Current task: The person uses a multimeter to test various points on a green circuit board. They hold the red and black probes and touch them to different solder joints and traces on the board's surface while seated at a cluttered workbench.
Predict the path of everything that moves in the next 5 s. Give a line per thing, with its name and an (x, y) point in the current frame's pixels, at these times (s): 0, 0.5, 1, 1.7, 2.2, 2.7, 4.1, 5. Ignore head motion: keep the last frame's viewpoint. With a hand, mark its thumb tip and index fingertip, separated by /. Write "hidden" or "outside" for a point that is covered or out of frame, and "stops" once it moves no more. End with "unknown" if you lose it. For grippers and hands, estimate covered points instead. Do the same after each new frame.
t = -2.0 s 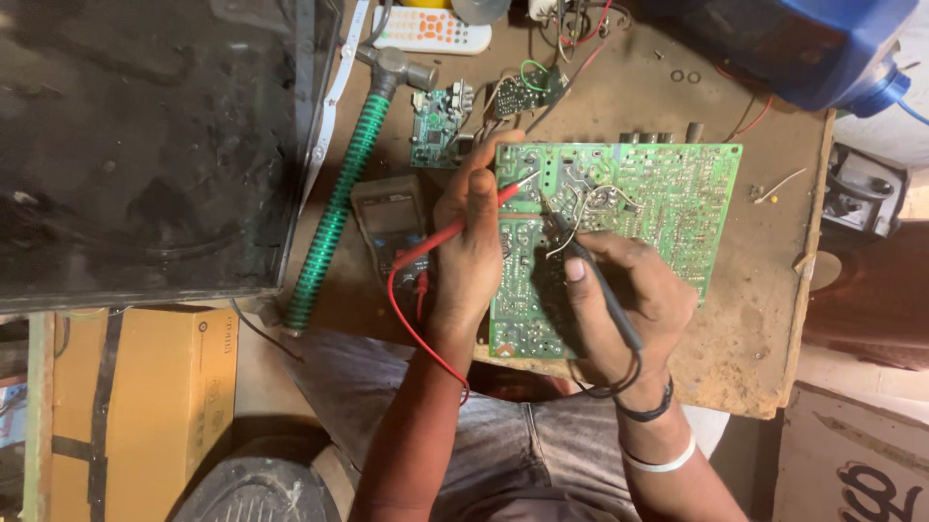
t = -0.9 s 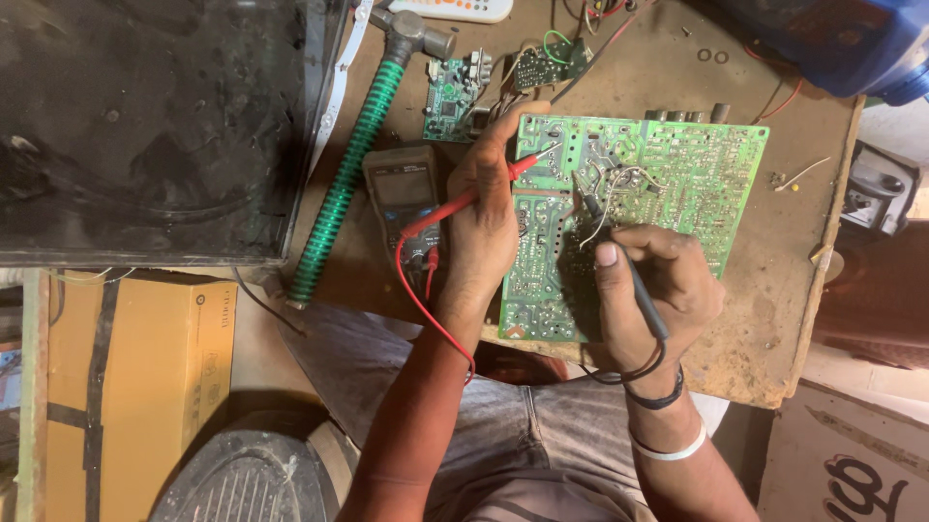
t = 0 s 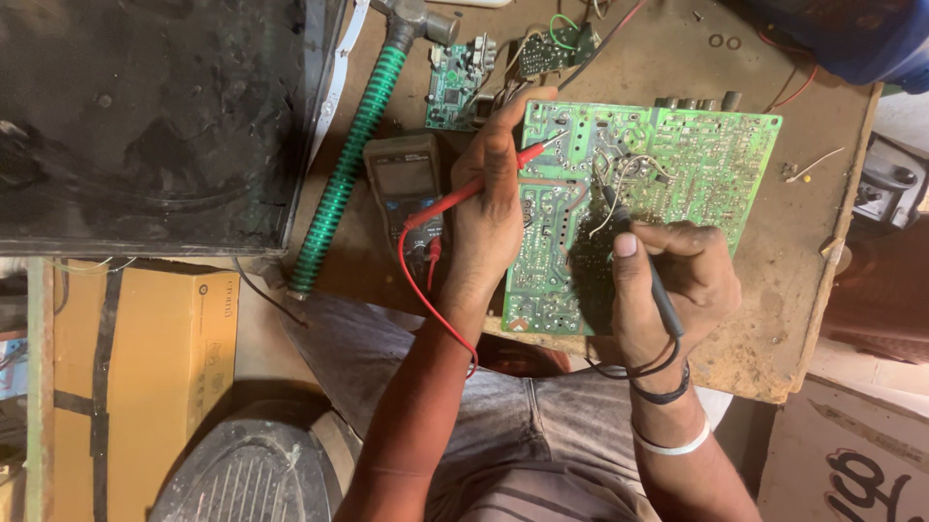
right hand: (627, 236)/(642, 241) (627, 235)/(645, 233) (630, 245)/(633, 219) (643, 242)/(635, 218) (627, 243)/(623, 219) (625, 244)/(627, 219) (627, 246)/(630, 219) (617, 248)/(623, 224)

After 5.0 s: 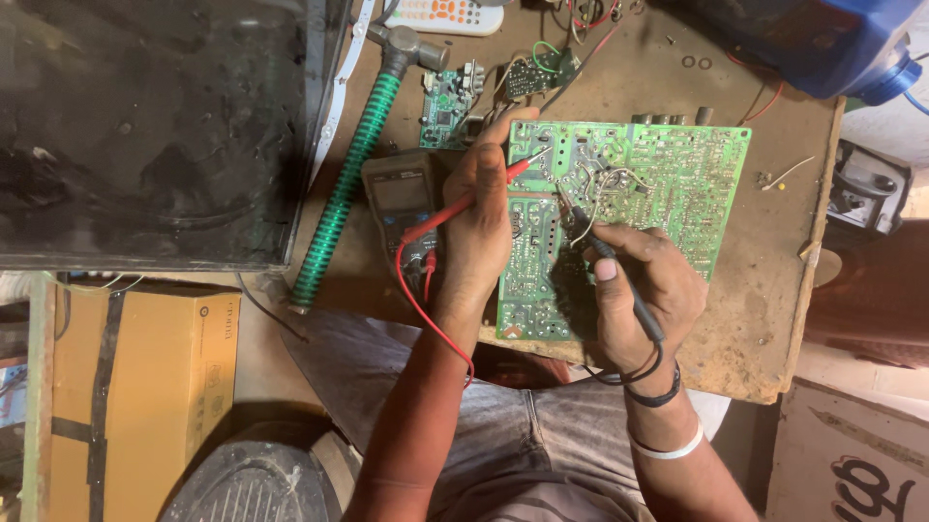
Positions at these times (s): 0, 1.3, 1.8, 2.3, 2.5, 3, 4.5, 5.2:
black multimeter probe: (610, 262) (594, 281) (577, 293) (575, 287) (575, 289) (581, 289) (604, 300) (601, 300)
right hand: (598, 253)/(604, 230) (587, 268)/(594, 246) (556, 278)/(560, 265) (558, 271)/(558, 256) (555, 272)/(557, 258) (560, 274)/(563, 261) (590, 283)/(586, 269) (587, 283)/(581, 269)

